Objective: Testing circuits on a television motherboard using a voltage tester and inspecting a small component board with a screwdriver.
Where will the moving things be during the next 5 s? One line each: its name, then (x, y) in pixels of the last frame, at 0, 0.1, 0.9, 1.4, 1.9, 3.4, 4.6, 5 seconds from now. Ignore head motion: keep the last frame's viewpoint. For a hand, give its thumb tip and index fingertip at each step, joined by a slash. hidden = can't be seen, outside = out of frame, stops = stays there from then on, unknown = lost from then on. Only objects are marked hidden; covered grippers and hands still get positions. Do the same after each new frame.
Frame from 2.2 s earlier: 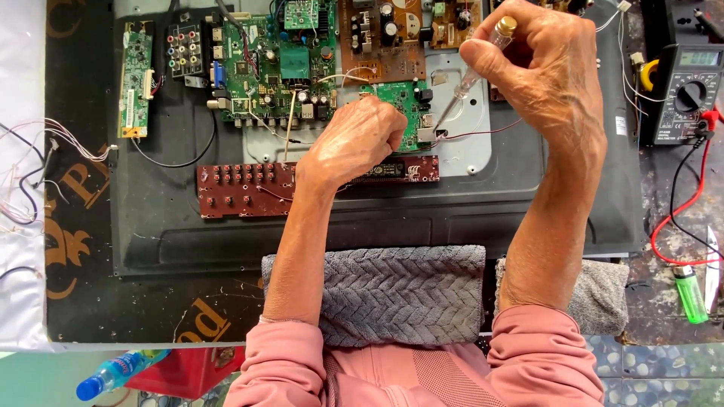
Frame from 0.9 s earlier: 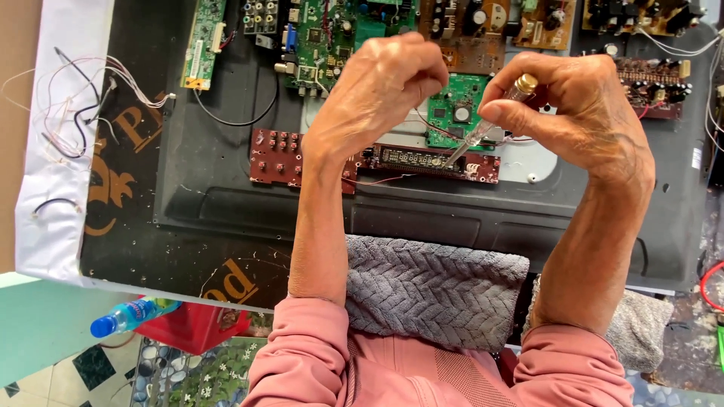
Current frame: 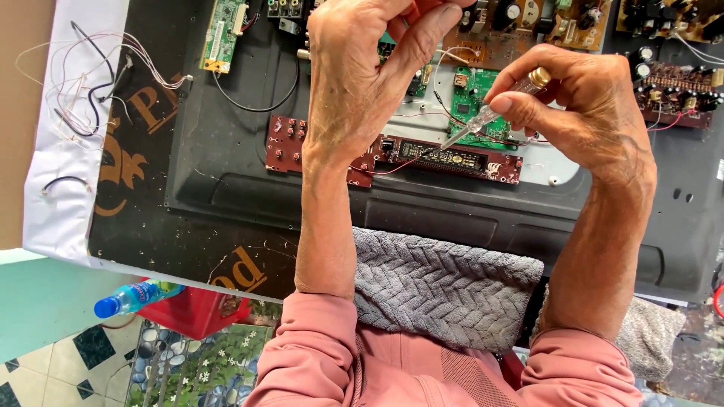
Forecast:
clear voltage tester screwdriver: (486, 115) (490, 116) (550, 113) (592, 97) outside outside outside outside
left hand: (454, 10)/outside (461, 9)/(468, 1) (499, 54)/(490, 67) (494, 95)/(488, 95) (518, 70)/(522, 71) outside/(498, 4) outside/(507, 1) outside/(515, 7)
right hand: (489, 98)/(499, 100) (492, 98)/(502, 101) (534, 90)/(547, 95) (580, 61)/(592, 75) outside outside outside outside

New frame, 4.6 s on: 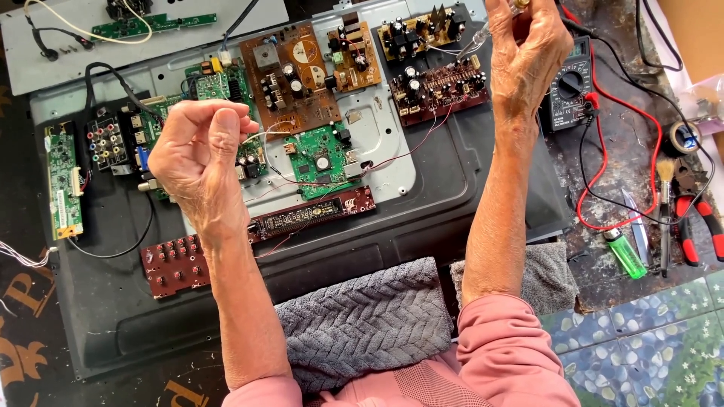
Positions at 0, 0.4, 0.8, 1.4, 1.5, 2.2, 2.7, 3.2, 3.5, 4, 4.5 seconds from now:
clear voltage tester screwdriver: (482, 38) (481, 39) (481, 40) (492, 31) (501, 47) (604, 198) (579, 211) stops
left hand: (228, 106)/(238, 111) (237, 105)/(247, 112) (248, 107)/(256, 112) (236, 109)/(248, 114) (220, 113)/(232, 115) (170, 138)/(188, 126) (222, 129)/(234, 128) (216, 130)/(232, 130) (219, 128)/(237, 129) (246, 124)/(257, 128) (261, 128)/(273, 130)
right hand: outside/(501, 6) outside/(499, 16) outside/(502, 21) outside/(532, 12) outside/(566, 12) (609, 194)/(624, 193) (516, 72)/(508, 75) (454, 57)/(452, 58) (465, 48)/(466, 64) (451, 69)/(445, 57) (453, 83)/(449, 64)

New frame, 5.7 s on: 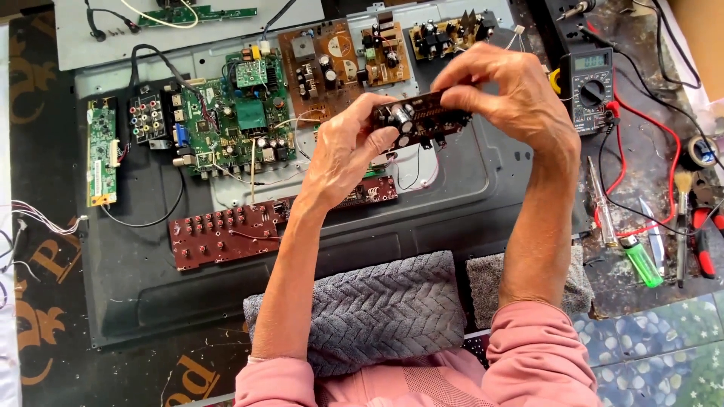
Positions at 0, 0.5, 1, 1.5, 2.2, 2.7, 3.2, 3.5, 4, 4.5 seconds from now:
small dark brown circuit board with capacitors: (421, 120) (402, 111) (386, 88) (379, 80) (398, 96) (398, 96) (402, 96) (401, 94) (395, 85) (393, 90)
left hand: (394, 129)/(396, 110) (376, 110)/(376, 99) (353, 95)/(350, 81) (347, 92)/(344, 76) (378, 108)/(373, 87) (393, 113)/(389, 89) (395, 112)/(391, 89) (393, 110)/(387, 86) (378, 101)/(369, 81) (376, 103)/(370, 83)
right hand: (442, 92)/(438, 79) (439, 67)/(444, 63) (443, 102)/(433, 74) (443, 80)/(443, 86) (418, 64)/(423, 56) (432, 68)/(429, 61) (436, 71)/(432, 63) (438, 66)/(431, 63) (407, 58)/(412, 42) (411, 65)/(415, 57)

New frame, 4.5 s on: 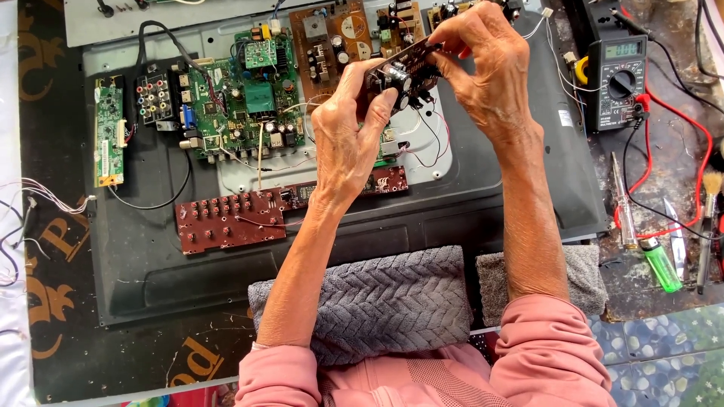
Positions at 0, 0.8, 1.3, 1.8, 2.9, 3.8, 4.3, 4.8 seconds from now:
left hand: (389, 88)/(383, 67) (386, 86)/(380, 67) (390, 85)/(381, 65) (390, 88)/(386, 68) (383, 82)/(379, 58) (368, 78)/(377, 62) (370, 77)/(379, 71) (363, 70)/(366, 63)
right hand: (428, 48)/(432, 40) (428, 42)/(435, 28) (416, 37)/(428, 30) (435, 42)/(437, 43) (454, 16)/(463, 16) (455, 20)/(460, 21) (440, 34)/(449, 30) (577, 51)/(585, 72)

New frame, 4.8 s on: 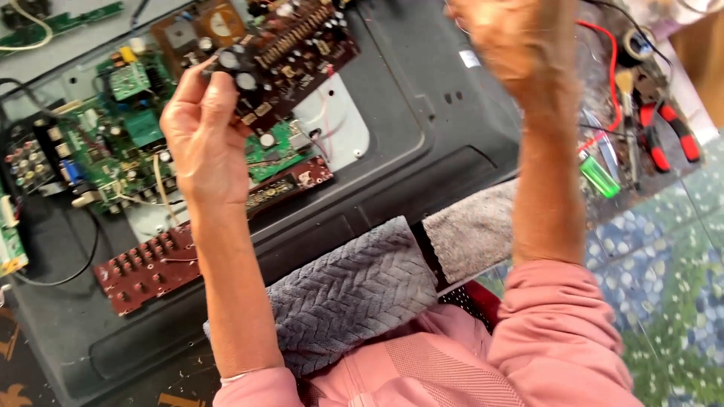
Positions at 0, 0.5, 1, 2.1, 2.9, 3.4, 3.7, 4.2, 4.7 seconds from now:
clear voltage tester screwdriver: (537, 127) (549, 122) (544, 68) outside outside outside (376, 1) (381, 9) (373, 9)
small dark brown circuit board with capacitors: (283, 62) (300, 61) (302, 72) (302, 80) (320, 94) stops
left hand: (225, 78)/(230, 68) (249, 78)/(249, 81) (258, 82)/(264, 68) (253, 91)/(266, 63) (280, 100)/(295, 79) (311, 110)/(297, 87) (316, 113)/(299, 88) (318, 116)/(300, 90) (313, 113)/(297, 86)
right hand: outside/(462, 15) (548, 145)/(556, 133) (571, 72)/(570, 51) outside outside outside outside outside outside

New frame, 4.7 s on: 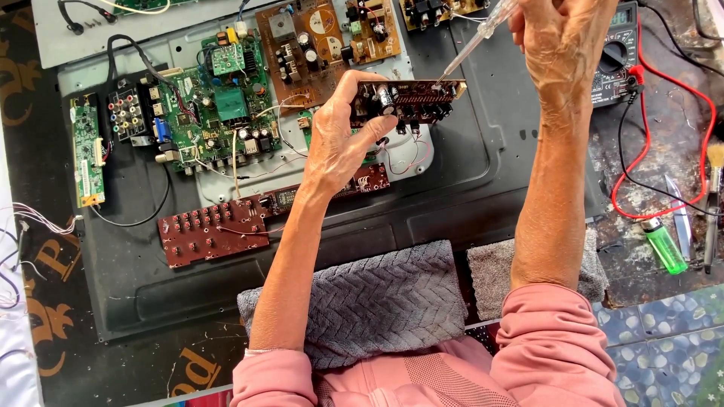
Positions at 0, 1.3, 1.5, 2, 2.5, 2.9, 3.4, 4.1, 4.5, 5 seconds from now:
clear voltage tester screwdriver: (489, 27) (489, 29) (492, 31) (488, 29) (478, 36) (488, 31) (475, 43) (454, 63) (453, 68) (449, 62)
small dark brown circuit board with capacitors: (408, 103) (408, 105) (410, 106) (411, 104) (407, 102) (413, 104) (393, 98) (382, 98) (383, 99) (377, 98)
left hand: (395, 115)/(385, 87) (394, 116)/(385, 87) (396, 117)/(387, 90) (395, 117)/(386, 90) (394, 113)/(385, 84) (399, 117)/(391, 89) (384, 101)/(366, 92) (378, 95)/(356, 91) (377, 92)/(350, 98) (366, 87)/(349, 91)
right hand: outside/(524, 17) outside/(535, 13) outside/(536, 13) outside/(528, 12) (531, 6)/(537, 24) outside/(527, 11) unknown

